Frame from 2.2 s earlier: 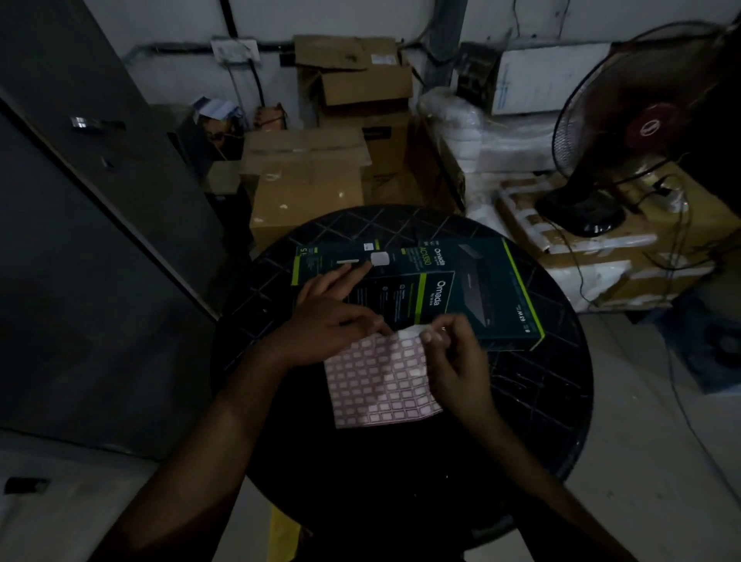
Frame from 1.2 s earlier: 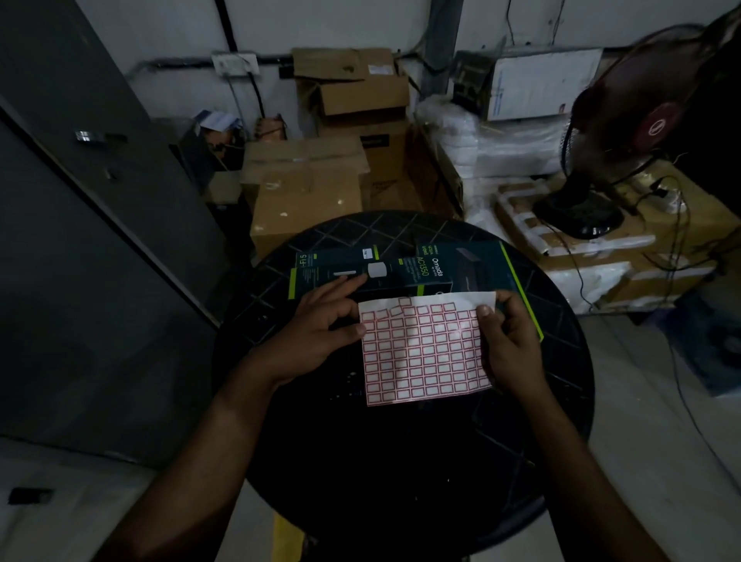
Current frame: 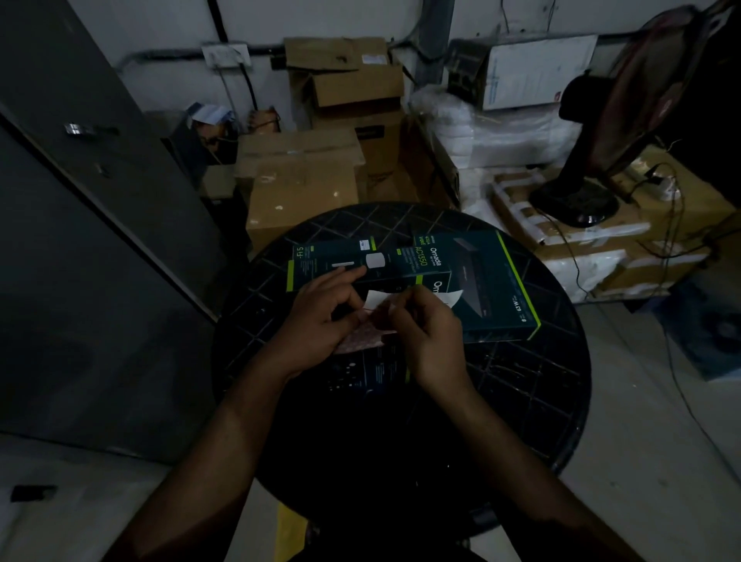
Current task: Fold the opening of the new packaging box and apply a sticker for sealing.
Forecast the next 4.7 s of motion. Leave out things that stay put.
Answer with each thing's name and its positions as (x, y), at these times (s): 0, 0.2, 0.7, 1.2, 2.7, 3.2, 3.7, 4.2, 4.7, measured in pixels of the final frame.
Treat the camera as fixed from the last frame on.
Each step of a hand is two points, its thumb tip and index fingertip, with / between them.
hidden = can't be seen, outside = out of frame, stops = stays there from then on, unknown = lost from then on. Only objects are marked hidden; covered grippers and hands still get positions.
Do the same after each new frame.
sheet of red-bordered stickers: (376, 324) (381, 338) (444, 409) (431, 389) (451, 414) stops
larger green Omada Wi-Fi box: (373, 284) (372, 286) (378, 316) (376, 312) (365, 313) (364, 315) (363, 317) (366, 318) (367, 322)
left hand: (368, 313)/(363, 315) (367, 315)/(362, 317) (366, 340)/(371, 329) (365, 337)/(369, 334) (350, 302)/(363, 283) (354, 295)/(356, 283) (356, 299)/(356, 289) (357, 302)/(357, 293) (356, 304)/(358, 296)
right hand: (394, 304)/(389, 314) (393, 322)/(392, 320) (416, 377)/(425, 381) (422, 384)/(429, 382) (385, 296)/(379, 284) (386, 266)/(379, 264) (378, 299)/(374, 272) (386, 286)/(385, 282) (384, 292)/(386, 291)

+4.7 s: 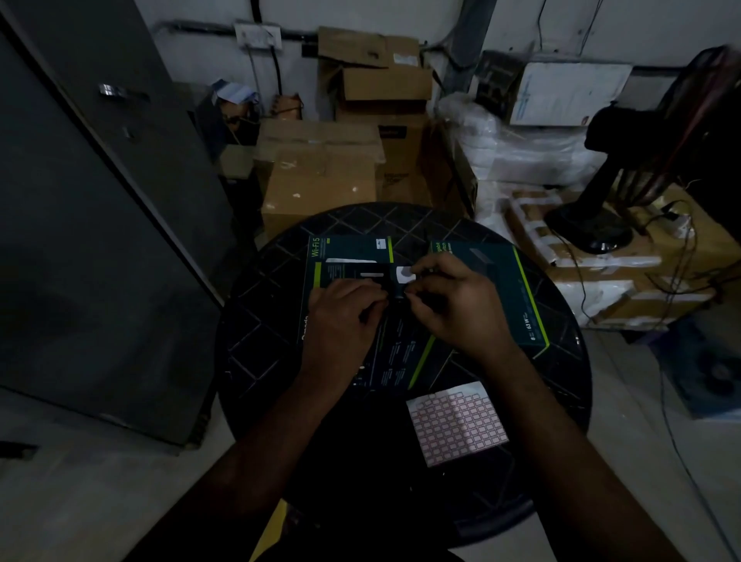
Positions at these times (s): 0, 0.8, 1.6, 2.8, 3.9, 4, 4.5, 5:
larger green Omada Wi-Fi box: (390, 322) (391, 322) (392, 320) (384, 318) (399, 311) (409, 301) (402, 291) (403, 309)
small red-bordered sticker: hidden (406, 295) (408, 293) (406, 292) (415, 306) (426, 318) hidden hidden
left hand: (382, 303)/(385, 295) (383, 303)/(386, 295) (383, 299)/(386, 289) (348, 296)/(344, 285) (310, 257)/(337, 273) (324, 264)/(346, 277) (330, 325)/(314, 301) (371, 347)/(378, 296)
right hand: (411, 294)/(413, 294) (418, 292)/(414, 282) (407, 302)/(417, 277) (448, 301)/(452, 290) (459, 333)/(469, 276) (483, 331)/(488, 266) (472, 302)/(461, 282) (440, 336)/(443, 293)

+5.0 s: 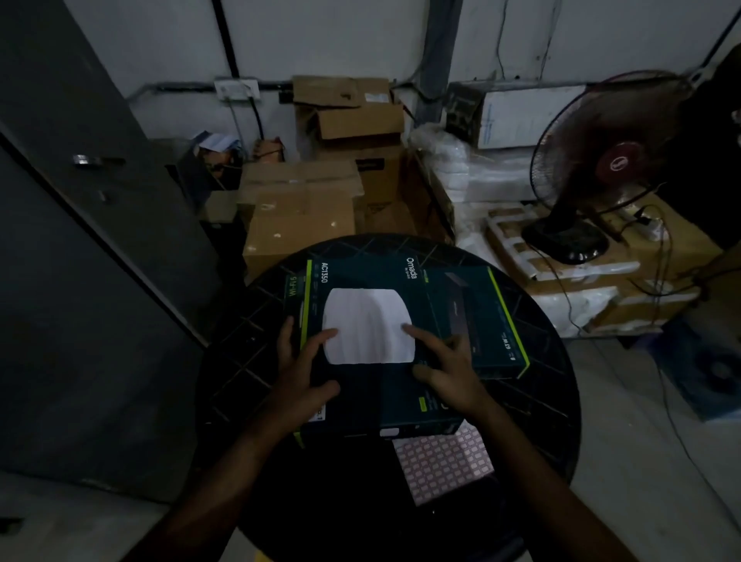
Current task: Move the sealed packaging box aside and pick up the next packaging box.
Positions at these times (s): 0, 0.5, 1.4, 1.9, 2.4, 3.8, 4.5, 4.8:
sheet of red-bordered stickers: (443, 462) (443, 462) (443, 462) (443, 462) (443, 462) (443, 462) (431, 456) (424, 443)
larger green Omada Wi-Fi box: (370, 345) (460, 301) (473, 292) (468, 301) stops
smaller green Omada Wi-Fi box: (293, 295) (293, 295) (344, 302) (318, 304) (299, 293) (336, 353) (359, 350) (357, 349)
left hand: (338, 388)/(341, 336) (457, 343)/(438, 304) (359, 365)/(359, 351) (303, 404)/(302, 369) (298, 336)/(276, 283) (308, 346)/(327, 328) (359, 366)/(358, 314) (359, 364)/(359, 312)
right hand: (406, 370)/(405, 326) (480, 334)/(481, 297) (439, 338)/(431, 322) (355, 393)/(367, 357) (361, 331)/(373, 272) (400, 337)/(405, 321) (434, 436)/(443, 411) unknown

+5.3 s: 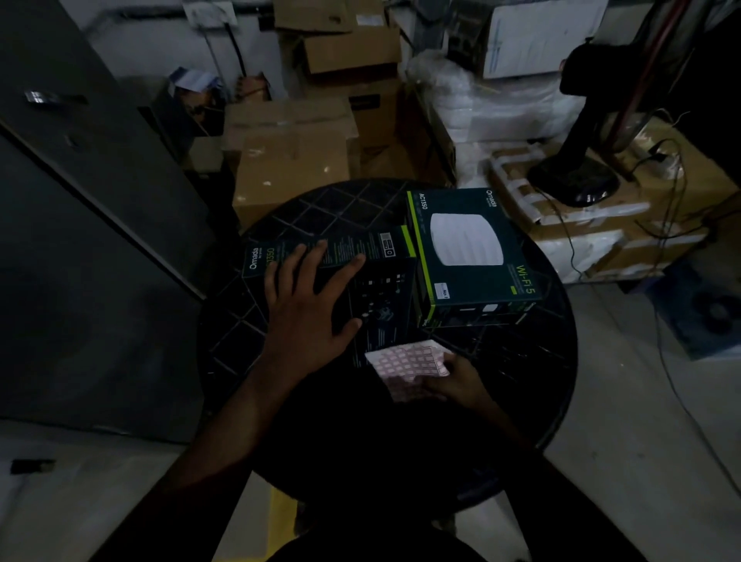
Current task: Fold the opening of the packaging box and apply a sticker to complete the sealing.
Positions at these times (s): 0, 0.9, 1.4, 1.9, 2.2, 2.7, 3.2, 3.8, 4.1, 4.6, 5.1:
sheet of red-bordered stickers: (410, 367) (384, 305) (367, 313) (354, 322) (348, 320) (338, 320) (358, 315) (344, 298) (337, 302) (340, 298) (334, 288)
smaller green Omada Wi-Fi box: (353, 287) (277, 271) (281, 256) (276, 257) (283, 255) (286, 254) (290, 252) (297, 345) stops
left hand: (360, 319)/(356, 257) (314, 274)/(327, 265) (325, 278)/(333, 284) (319, 276)/(332, 263) (323, 274)/(338, 261) (321, 277)/(333, 266) (321, 272)/(335, 263) (321, 269)/(327, 251) (322, 263)/(328, 245) (320, 262)/(326, 244) (329, 254)/(332, 241)
right hand: (413, 381)/(422, 368) (407, 285)/(459, 242) (364, 262)/(355, 267) (350, 267)/(348, 261) (331, 282)/(340, 268) (326, 280)/(329, 268) (345, 278)/(345, 263) (352, 273)/(360, 243) (327, 274)/(339, 262) (339, 262)/(338, 256) (338, 278)/(331, 262)

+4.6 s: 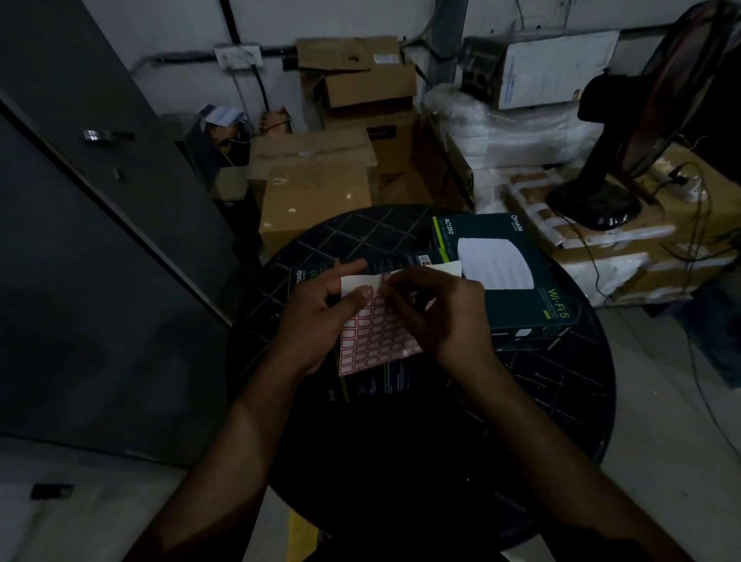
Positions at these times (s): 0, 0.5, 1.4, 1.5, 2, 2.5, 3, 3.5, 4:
sheet of red-bordered stickers: (382, 322) (376, 313) (375, 312) (377, 316) (389, 312) (377, 313) (377, 316) (376, 307) (377, 304)
left hand: (366, 288)/(374, 270) (378, 280)/(382, 267) (367, 279)/(374, 280) (366, 278)/(376, 279) (368, 275)/(375, 277) (368, 275)/(376, 275) (370, 274)/(378, 273) (386, 284)/(367, 260) (390, 279)/(367, 251)
right hand: (388, 287)/(386, 281) (387, 304)/(379, 287) (395, 284)/(396, 286) (407, 276)/(406, 283) (440, 266)/(432, 282) (400, 284)/(394, 282) (394, 282)/(386, 288) (394, 288)/(383, 289) (390, 282)/(381, 286)

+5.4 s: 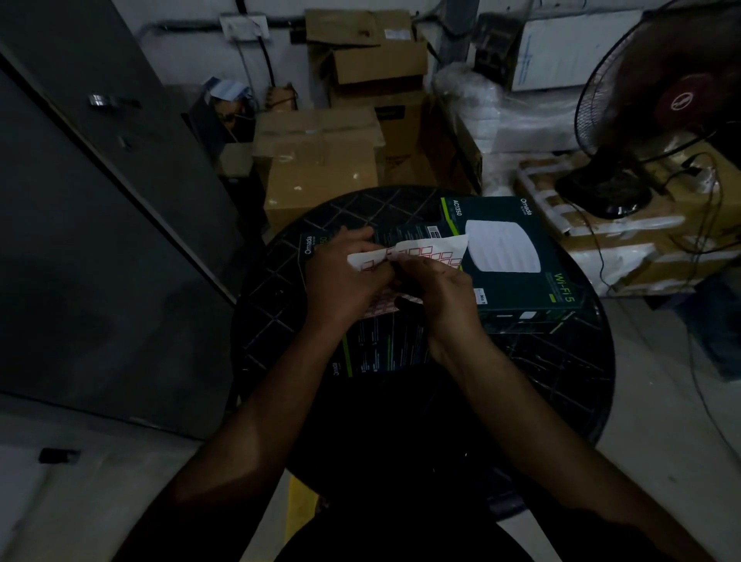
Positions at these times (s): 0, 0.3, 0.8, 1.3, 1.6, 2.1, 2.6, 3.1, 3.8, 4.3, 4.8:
sheet of red-bordered stickers: (391, 276) (391, 278) (391, 288) (392, 292) (389, 282) (389, 301) (389, 294) (390, 289) stops
left hand: (392, 263)/(379, 242) (387, 258)/(379, 239) (388, 258)/(388, 249) (379, 255)/(387, 246) (380, 247)/(389, 242) (388, 252)/(400, 256) (394, 254)/(397, 252) (387, 254)/(392, 255) (382, 250)/(393, 242) (387, 252)/(403, 244) (387, 244)/(401, 242)
right hand: (402, 262)/(394, 258) (402, 264)/(392, 262) (413, 271)/(400, 271) (420, 267)/(406, 270) (415, 264)/(395, 270) (410, 259)/(395, 263) (409, 260)/(395, 265) (414, 259)/(403, 261) (404, 258)/(393, 251) (409, 261)/(398, 257) (412, 262)/(398, 253)

